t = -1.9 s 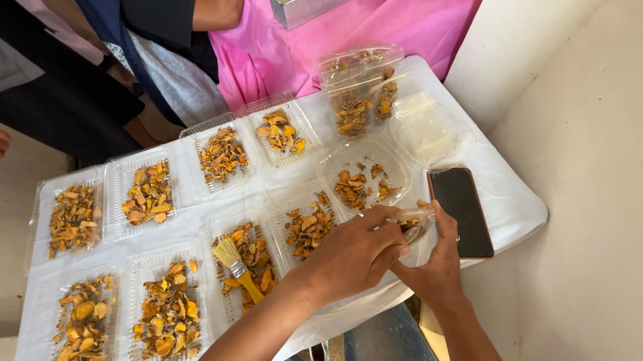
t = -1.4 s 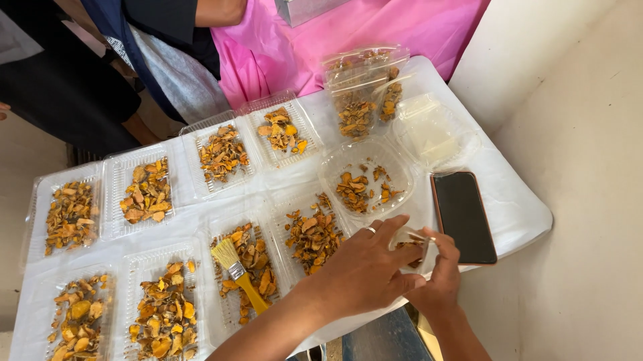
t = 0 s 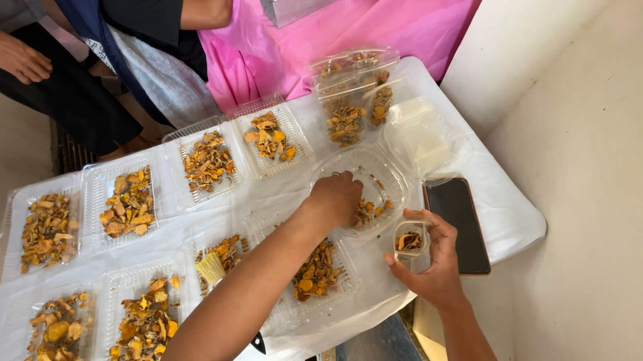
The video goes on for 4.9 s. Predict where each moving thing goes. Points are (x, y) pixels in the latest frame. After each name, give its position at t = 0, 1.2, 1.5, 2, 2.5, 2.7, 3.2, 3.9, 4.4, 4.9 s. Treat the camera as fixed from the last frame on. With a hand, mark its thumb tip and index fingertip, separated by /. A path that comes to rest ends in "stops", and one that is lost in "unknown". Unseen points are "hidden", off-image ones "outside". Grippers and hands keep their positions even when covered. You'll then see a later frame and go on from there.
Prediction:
clear zip pouch of dried turmeric: (410, 242) (415, 198) (406, 191) (391, 191) (388, 187) (387, 187) (407, 221) (394, 221) (391, 225) (397, 229)
handful of dried turmeric slices: (364, 209) (362, 204) (350, 170) (362, 167) (372, 168) (378, 182) hidden hidden hidden hidden
handful of dried turmeric slices: hidden hidden hidden hidden hidden hidden (373, 201) (362, 206) (358, 210) (353, 192)
left hand: (359, 226)/(354, 192) (356, 211)/(358, 194) (351, 178)/(354, 166) (351, 170)/(360, 158) (358, 168)/(375, 153) (368, 162)/(383, 149) (364, 199)/(371, 179) (350, 208)/(355, 205) (351, 211)/(349, 196) (350, 196)/(355, 193)
right hand: (388, 258)/(424, 217) (386, 213)/(436, 170) (379, 204)/(419, 153) (368, 208)/(391, 152) (364, 206)/(390, 148) (358, 205)/(393, 146) (386, 249)/(413, 186) (382, 251)/(398, 190) (381, 253)/(396, 194) (382, 260)/(398, 194)

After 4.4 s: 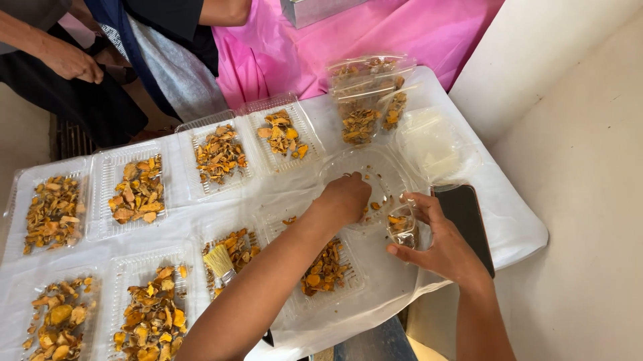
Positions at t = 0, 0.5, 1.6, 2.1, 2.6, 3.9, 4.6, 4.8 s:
clear zip pouch of dried turmeric: (402, 227) (407, 231) (399, 187) (393, 189) (392, 187) (401, 225) stops
handful of dried turmeric slices: (365, 212) (365, 193) (380, 160) (383, 169) (384, 176) hidden hidden hidden
left hand: (358, 212)/(357, 197) (362, 196)/(367, 194) (387, 165)/(391, 156) (374, 159)/(381, 154) (372, 158)/(391, 140) (355, 195)/(355, 185) (359, 195)/(371, 183) (370, 212)/(382, 212)
right hand: (390, 254)/(408, 197) (392, 260)/(410, 197) (371, 202)/(409, 151) (369, 203)/(401, 156) (367, 204)/(407, 158) (378, 249)/(405, 196) stops

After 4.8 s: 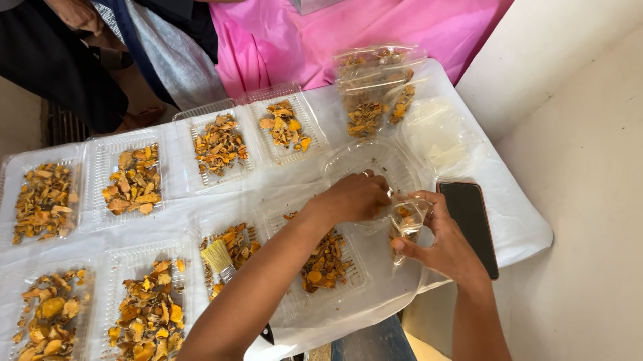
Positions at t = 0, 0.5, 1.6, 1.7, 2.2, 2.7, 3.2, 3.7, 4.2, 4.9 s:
clear zip pouch of dried turmeric: (407, 224) (400, 226) (417, 199) (417, 197) (414, 200) (408, 201) (403, 221) stops
left hand: (374, 210)/(386, 210) (363, 213)/(367, 195) (374, 177)/(384, 173) (379, 157)/(390, 149) (413, 177)/(417, 171) (408, 169)/(423, 159) (353, 208)/(357, 192) (368, 192)/(372, 184) (362, 198)/(362, 186) (354, 199)/(368, 194)
right hand: (388, 248)/(412, 196) (382, 249)/(404, 197) (396, 225)/(431, 171) (392, 218)/(429, 168) (385, 217)/(425, 168) (387, 230)/(427, 179) (386, 248)/(413, 196) (388, 252)/(411, 199) stops

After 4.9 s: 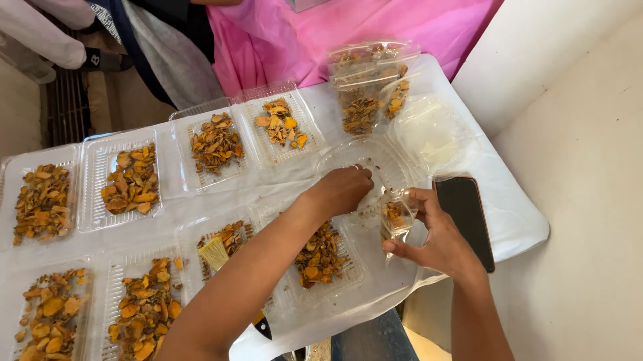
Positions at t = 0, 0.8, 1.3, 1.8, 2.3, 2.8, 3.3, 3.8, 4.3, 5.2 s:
clear zip pouch of dried turmeric: (396, 218) (391, 221) (388, 221) (389, 222) (403, 225) stops
left hand: (349, 195)/(363, 190) (351, 198)/(357, 196) (381, 181)/(386, 182) (394, 191)/(399, 196) (347, 195)/(351, 193) (362, 181)/(365, 175) (362, 179)/(366, 170) (366, 188)/(378, 178) (369, 198)/(384, 196) (363, 210)/(367, 210)
right hand: (381, 249)/(403, 195) (381, 255)/(402, 202) (377, 257)/(399, 203) (380, 259)/(403, 201) (388, 258)/(409, 202) (390, 257)/(409, 200) (391, 256)/(410, 201) (398, 255)/(415, 198) (399, 253)/(415, 198) (394, 257)/(413, 202)

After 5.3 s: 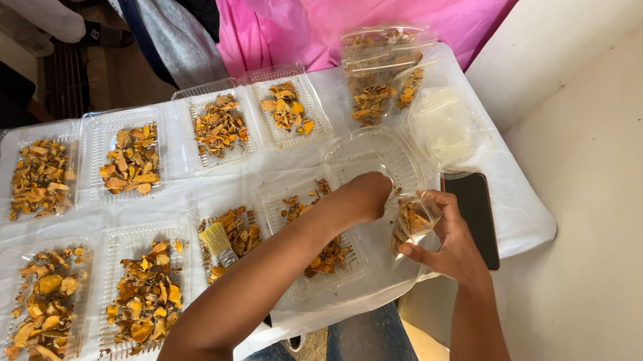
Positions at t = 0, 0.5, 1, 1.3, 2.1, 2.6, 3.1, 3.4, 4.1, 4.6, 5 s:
left hand: (373, 204)/(377, 205) (362, 200)/(374, 195) (365, 202)/(368, 200) (366, 201)/(367, 201) (360, 198)/(363, 197) (362, 201)/(361, 199) (359, 198)/(366, 195) (366, 204)/(374, 202) (380, 179)/(386, 180) (405, 204)/(414, 207) (406, 247)/(400, 195)
right hand: (399, 252)/(423, 199) (396, 254)/(420, 199) (395, 256)/(419, 199) (395, 256)/(418, 199) (394, 258)/(417, 201) (394, 259)/(416, 203) (394, 259)/(416, 202) (393, 258)/(415, 202) (390, 260)/(415, 202) (386, 255)/(417, 201) (382, 245)/(422, 200)

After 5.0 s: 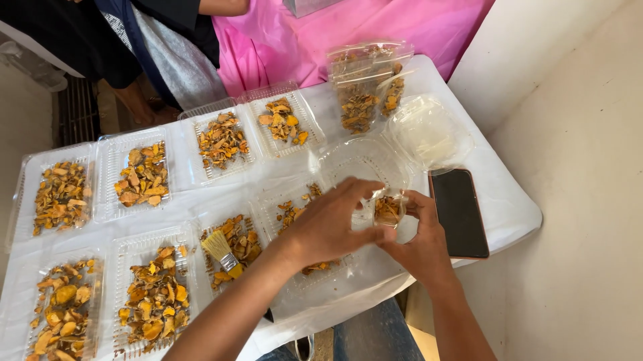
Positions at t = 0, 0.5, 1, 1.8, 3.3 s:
clear zip pouch of dried turmeric: (388, 211) (408, 229) (397, 237) (406, 261) (392, 289)
left hand: (387, 229)/(381, 186) (393, 238)/(403, 226) (386, 246)/(388, 213) (408, 246)/(402, 242) (383, 261)/(382, 261)
right hand: (372, 236)/(406, 193) (380, 241)/(427, 217) (415, 232)/(406, 217) (433, 241)/(415, 247) (408, 267)/(400, 253)

